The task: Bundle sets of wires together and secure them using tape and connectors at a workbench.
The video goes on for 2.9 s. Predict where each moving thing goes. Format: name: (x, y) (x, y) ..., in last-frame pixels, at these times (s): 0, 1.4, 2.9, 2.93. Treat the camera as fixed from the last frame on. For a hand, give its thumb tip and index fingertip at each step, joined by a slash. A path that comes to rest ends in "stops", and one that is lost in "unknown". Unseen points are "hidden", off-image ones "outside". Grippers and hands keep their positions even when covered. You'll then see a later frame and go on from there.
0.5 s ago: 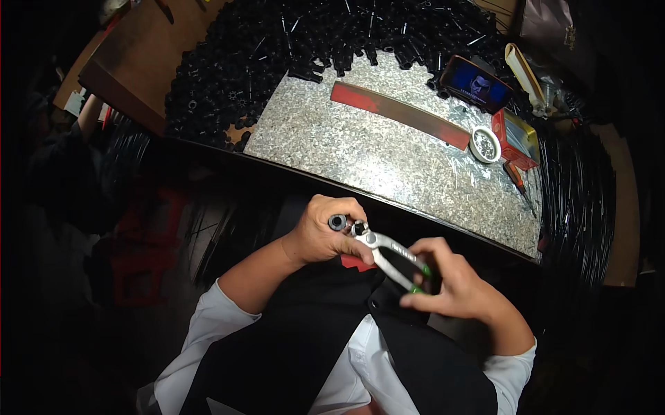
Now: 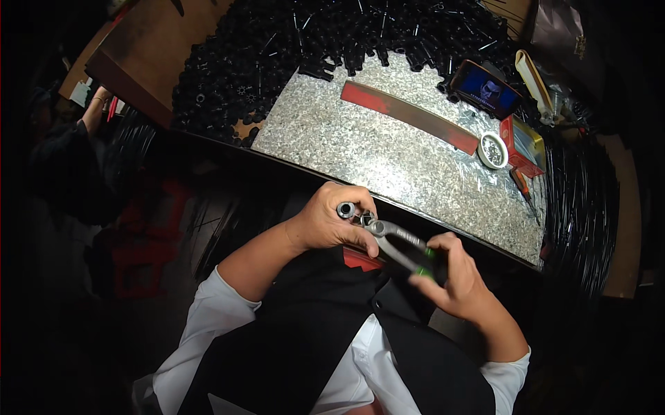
metal pliers with green grips: (398, 243) (411, 233) (477, 119) (477, 119)
wire bundle with round connector: (346, 210) (366, 218) (352, 225) (352, 224)
small black connector: (367, 219) (380, 226) hidden hidden
left hand: (372, 267)/(373, 224) (401, 260)/(391, 197) (389, 276)/(376, 187) (389, 275)/(376, 186)
right hand: (421, 276)/(430, 248) (425, 238)/(441, 237) (491, 144)/(496, 141) (492, 144)/(497, 141)

